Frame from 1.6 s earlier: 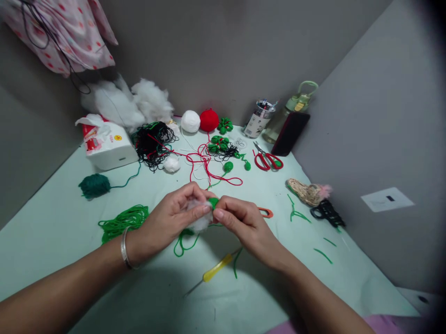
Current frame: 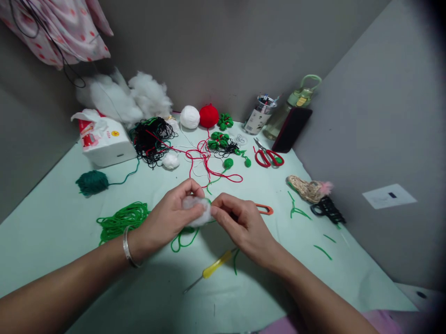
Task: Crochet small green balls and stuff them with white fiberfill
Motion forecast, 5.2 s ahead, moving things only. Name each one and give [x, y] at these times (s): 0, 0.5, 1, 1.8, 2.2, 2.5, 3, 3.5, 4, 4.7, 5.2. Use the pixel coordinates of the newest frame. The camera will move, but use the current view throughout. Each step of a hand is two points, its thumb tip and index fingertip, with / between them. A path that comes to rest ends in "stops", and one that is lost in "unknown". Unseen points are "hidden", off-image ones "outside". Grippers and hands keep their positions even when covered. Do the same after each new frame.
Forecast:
tuft of white fiberfill: [199, 211] [200, 213] [194, 217] [194, 217] [209, 219] [198, 218] [200, 215] [202, 216] [200, 220] stops
left hand: [210, 205]/[203, 199] [209, 196]/[205, 199] [206, 203]/[200, 197] [206, 205]/[198, 199] [219, 205]/[204, 201] [212, 204]/[197, 198] [212, 197]/[194, 196] [213, 203]/[200, 198] [210, 197]/[201, 202] [211, 196]/[202, 201] [216, 202]/[198, 203]
right hand: [211, 211]/[216, 223] [213, 209]/[224, 220] [209, 214]/[212, 226] [207, 217]/[214, 226] [217, 201]/[223, 217] [208, 214]/[211, 228] [214, 206]/[214, 203] [213, 209]/[217, 221] [212, 209]/[222, 221] [212, 211]/[220, 223] [211, 210]/[216, 224]

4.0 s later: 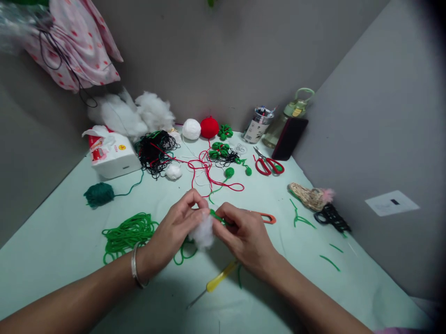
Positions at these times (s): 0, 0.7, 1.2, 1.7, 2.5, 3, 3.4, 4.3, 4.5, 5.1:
small green crocheted ball: [214, 214] [213, 214] [208, 211] [213, 210] [206, 209] [218, 212] [209, 216] [207, 212] [212, 209] [208, 214]
tuft of white fiberfill: [203, 231] [201, 232] [203, 232] [204, 226] [200, 223] [207, 230] [197, 222] [204, 228] [210, 231] [198, 235]
left hand: [212, 209]/[204, 213] [213, 207]/[204, 212] [218, 213]/[201, 215] [215, 213]/[208, 209] [208, 208]/[201, 204] [219, 212]/[214, 214] [216, 216]/[204, 214] [214, 216]/[204, 208] [219, 218]/[208, 208] [211, 212]/[205, 211]
right hand: [214, 220]/[225, 232] [215, 222]/[222, 234] [214, 221]/[218, 235] [217, 220]/[230, 231] [216, 218]/[217, 212] [216, 216]/[224, 231] [213, 225]/[217, 239] [213, 226]/[220, 235] [217, 219]/[225, 230] [212, 223]/[220, 235]

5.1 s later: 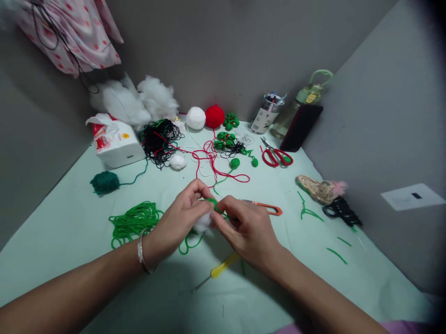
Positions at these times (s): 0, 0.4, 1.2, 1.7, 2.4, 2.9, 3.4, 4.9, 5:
tuft of white fiberfill: [203, 223] [220, 220] [212, 218] [210, 216] [205, 215] [212, 206] [207, 207] [208, 218] [213, 213]
left hand: [216, 201]/[210, 199] [225, 204]/[213, 199] [216, 203]/[211, 196] [217, 201]/[212, 195] [216, 198]/[204, 196] [225, 203]/[214, 200] [219, 208]/[213, 204] [216, 202]/[213, 198] [220, 199]/[217, 196]
right hand: [217, 211]/[225, 224] [223, 202]/[227, 217] [219, 213]/[224, 221] [218, 213]/[221, 224] [220, 210]/[221, 209] [221, 204]/[226, 220] [218, 205]/[231, 218] [218, 211]/[229, 222] [220, 207]/[232, 219]

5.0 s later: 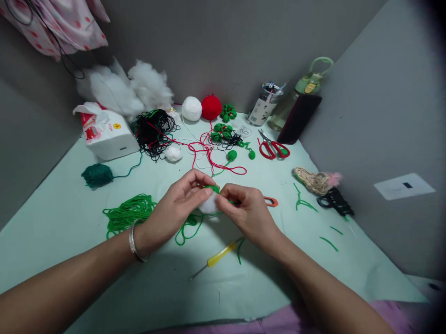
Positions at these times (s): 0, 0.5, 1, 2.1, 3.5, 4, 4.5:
left hand: [216, 190]/[213, 187] [212, 194]/[204, 188] [213, 193]/[204, 189] stops
right hand: [216, 198]/[228, 210] [213, 205]/[221, 217] [210, 205]/[211, 219] [294, 122]/[301, 120] [294, 132]/[306, 114] [294, 136]/[304, 122] [276, 135]/[271, 134]

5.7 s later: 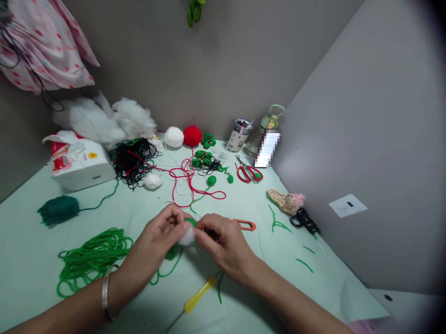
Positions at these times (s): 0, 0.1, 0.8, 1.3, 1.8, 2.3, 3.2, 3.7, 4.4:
left hand: [192, 219]/[182, 228] [190, 215]/[190, 226] [195, 228]/[187, 223] [194, 227]/[185, 221] [197, 227]/[189, 223] [191, 225]/[182, 222] [197, 230]/[189, 222] [195, 230]/[187, 222] [192, 227]/[188, 224]
right hand: [194, 231]/[203, 242] [196, 228]/[206, 240] [193, 237]/[203, 250] [193, 237]/[196, 250] [196, 228]/[202, 245] [192, 233]/[196, 246] [195, 233]/[200, 244] [191, 231]/[197, 249] [194, 237]/[203, 249]

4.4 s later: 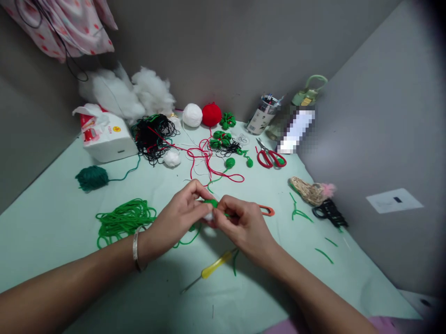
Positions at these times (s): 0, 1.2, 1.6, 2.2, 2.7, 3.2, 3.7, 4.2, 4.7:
small green crocheted ball: [211, 203] [210, 205] [211, 200] [210, 202] [209, 206] [210, 201] [203, 213] [209, 204] [211, 201]
tuft of white fiberfill: [208, 215] [207, 214] [211, 205] [207, 205] [203, 205] [203, 213] [203, 222] [212, 214] [210, 208]
left hand: [214, 203]/[210, 201] [211, 208]/[206, 202] [218, 203]/[206, 198] [217, 207]/[208, 201] [214, 207]/[206, 200] [216, 202]/[210, 199] [213, 192]/[210, 201] [218, 207]/[213, 200] [218, 209]/[213, 199]
right hand: [215, 213]/[224, 226] [211, 218]/[223, 227] [216, 203]/[222, 217] [215, 209]/[224, 222] [210, 215]/[211, 229] [212, 209]/[218, 223] [215, 220]/[220, 235] [214, 213]/[215, 226] [215, 209]/[222, 222]

